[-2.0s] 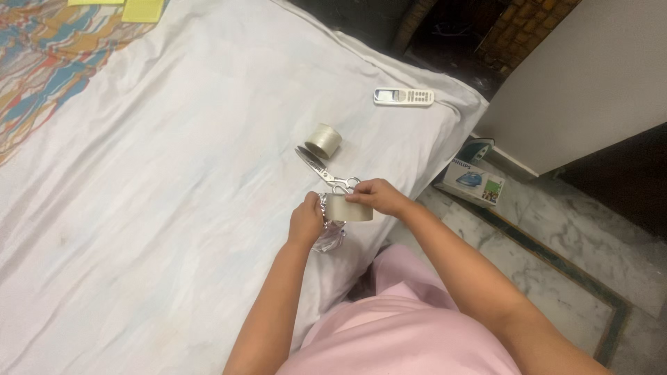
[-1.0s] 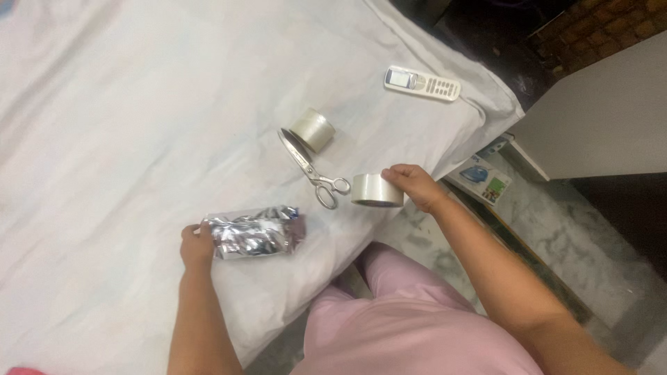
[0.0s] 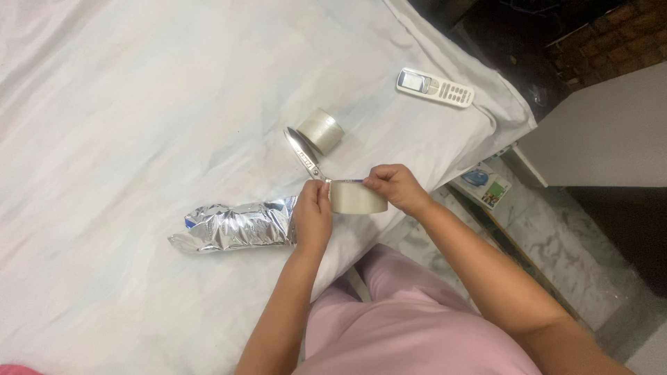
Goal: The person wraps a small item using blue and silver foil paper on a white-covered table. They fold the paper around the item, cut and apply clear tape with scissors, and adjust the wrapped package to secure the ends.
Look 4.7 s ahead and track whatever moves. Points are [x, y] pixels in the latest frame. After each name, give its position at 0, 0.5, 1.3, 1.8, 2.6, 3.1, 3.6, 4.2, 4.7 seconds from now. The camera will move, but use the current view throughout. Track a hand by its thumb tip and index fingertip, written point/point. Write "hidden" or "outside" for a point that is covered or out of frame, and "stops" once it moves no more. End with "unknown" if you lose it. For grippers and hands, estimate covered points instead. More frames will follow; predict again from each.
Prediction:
narrow clear tape roll: [357, 197] [346, 210] [332, 224] [332, 222] [334, 181] [336, 180] [335, 177] [335, 186] [332, 158]
metal scissors: [313, 169] [313, 169] [310, 173] [346, 168] [351, 165] [389, 161] [366, 163] [370, 174] [382, 167]
left hand: [326, 184]/[325, 189] [315, 202]/[312, 203] [320, 245]/[328, 234] [327, 240]/[328, 234] [320, 190]/[327, 186] [321, 184]/[329, 181] [323, 182]/[329, 179] [293, 164]/[298, 168] [300, 217]/[294, 202]
right hand: [364, 180]/[371, 193] [348, 200]/[354, 211] [326, 196]/[333, 193] [367, 168]/[365, 180] [364, 186]/[373, 178] [416, 176]/[416, 154] [393, 175]/[392, 154] [399, 182]/[401, 167] [392, 196]/[412, 192]

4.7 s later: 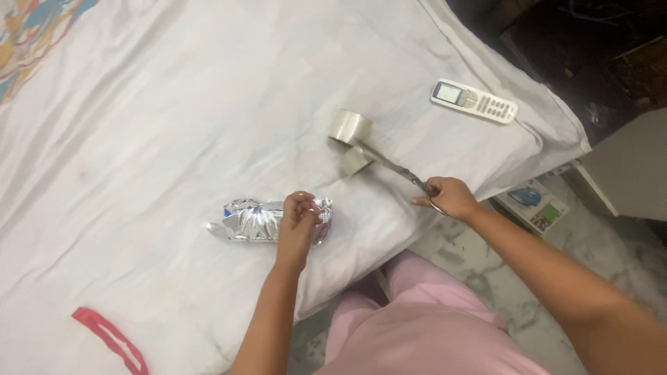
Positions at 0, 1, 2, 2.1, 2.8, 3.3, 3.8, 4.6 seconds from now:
foil-wrapped package: [266, 222] [266, 222] [266, 222] [266, 222] [275, 233] [275, 234] [271, 234] [286, 241]
left hand: [315, 213]/[312, 199] [326, 263]/[321, 239] [240, 266]/[239, 246] [247, 268]/[246, 256] [248, 236]/[255, 231] [248, 232]/[255, 226] [272, 260]/[261, 229] [284, 271]/[281, 233]
right hand: [412, 204]/[434, 203] [343, 228]/[339, 221] [206, 299]/[209, 292] [220, 263]/[223, 254] [254, 225]/[252, 183] [254, 226]/[258, 182] [282, 244]/[297, 197] [293, 243]/[299, 207]

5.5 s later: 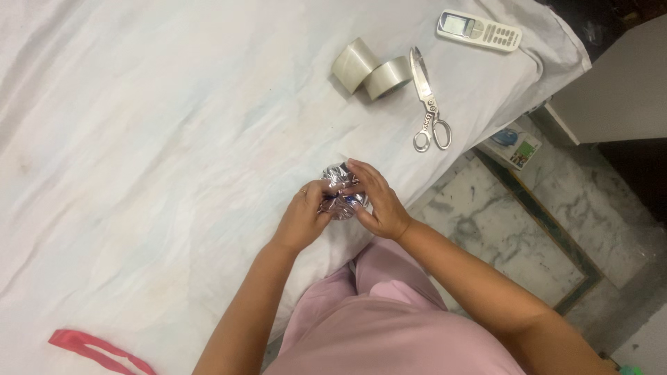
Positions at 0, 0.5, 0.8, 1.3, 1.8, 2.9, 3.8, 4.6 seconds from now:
foil-wrapped package: [342, 192] [348, 191] [352, 189] [359, 186] [355, 180] [352, 183] [357, 183] [320, 191]
left hand: [333, 210]/[331, 185] [335, 210]/[332, 201] [335, 189]/[335, 183] [330, 187]/[329, 178] [362, 217]/[357, 189] [370, 220]/[364, 188] [364, 218]/[367, 191] [304, 217]/[276, 205]
right hand: [357, 206]/[351, 162] [350, 199]/[355, 163] [353, 197]/[360, 162] [362, 192]/[379, 155] [364, 187]/[382, 152] [356, 175]/[360, 171] [356, 177]/[382, 145] [373, 195]/[376, 175]

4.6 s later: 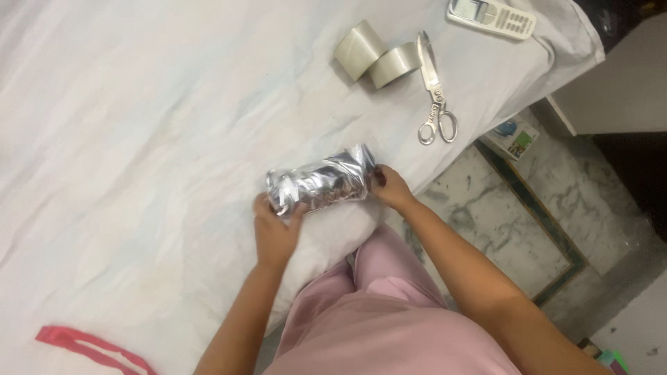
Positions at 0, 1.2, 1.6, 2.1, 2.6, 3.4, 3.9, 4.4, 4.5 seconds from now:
foil-wrapped package: [321, 181] [301, 265] [293, 257] [304, 253] [299, 247] [289, 246] stops
left hand: [303, 208]/[273, 194] [261, 235]/[260, 203] [261, 238]/[263, 226] [273, 231]/[277, 222] [293, 244]/[258, 226] [278, 248]/[238, 217] [265, 262]/[234, 235] [261, 267]/[236, 244] [265, 263]/[238, 239]
right hand: [372, 184]/[376, 163] [316, 271]/[304, 268] [311, 298]/[302, 298] [318, 289]/[314, 286] [310, 240]/[327, 196] [323, 234]/[324, 215] [325, 226]/[333, 226] [323, 227]/[334, 226] [322, 220]/[336, 219]

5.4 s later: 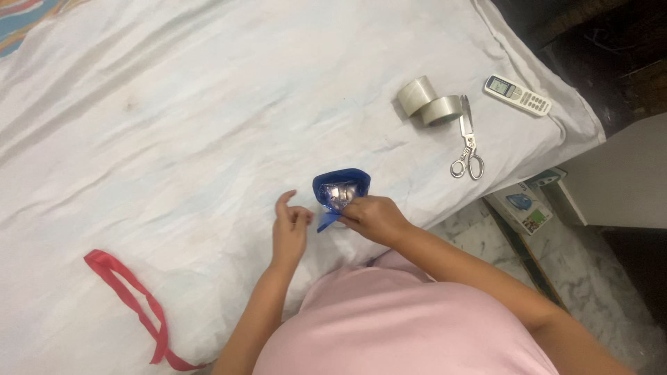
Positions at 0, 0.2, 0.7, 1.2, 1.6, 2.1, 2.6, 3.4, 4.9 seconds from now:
foil-wrapped package: [341, 196] [346, 196] [350, 189] [353, 193] [357, 191] [352, 199] [348, 202] [344, 202] [338, 209]
left hand: [303, 211]/[293, 191] [305, 229]/[296, 199] [331, 206]/[328, 204] [331, 209]/[330, 206] [325, 215]/[316, 202] [347, 226]/[322, 176] [347, 221]/[334, 190] [330, 218]/[336, 179] [331, 167]/[333, 156]
right hand: [339, 221]/[349, 219] [346, 216]/[351, 215] [349, 217]/[352, 215] [350, 218]/[352, 214] [353, 214]/[356, 213] [348, 231]/[348, 225] [398, 191]/[395, 177] [360, 223]/[346, 204] [356, 222]/[343, 201]

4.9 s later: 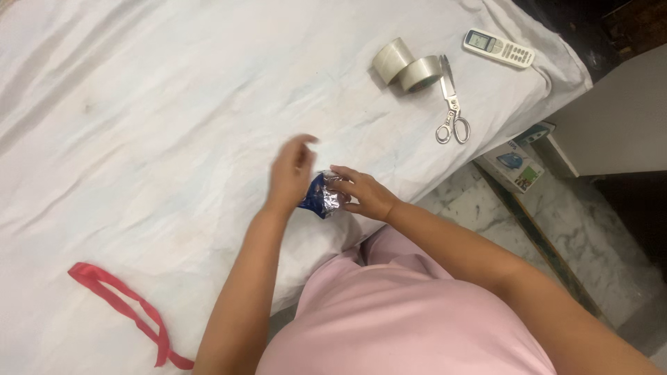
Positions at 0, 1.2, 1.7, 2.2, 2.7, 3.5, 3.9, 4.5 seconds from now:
left hand: [312, 154]/[313, 142] [312, 210]/[308, 183] [318, 216]/[314, 187] [329, 220]/[327, 197] [328, 222]/[329, 194] [325, 206]/[318, 187] [327, 208]/[317, 188] [328, 200]/[315, 187]
right hand: [345, 206]/[329, 186] [341, 212]/[320, 178] [339, 211]/[327, 179] [335, 183]/[327, 181] [328, 176]/[328, 162] [342, 188]/[339, 174] [320, 206]/[328, 179] [352, 184]/[343, 172]

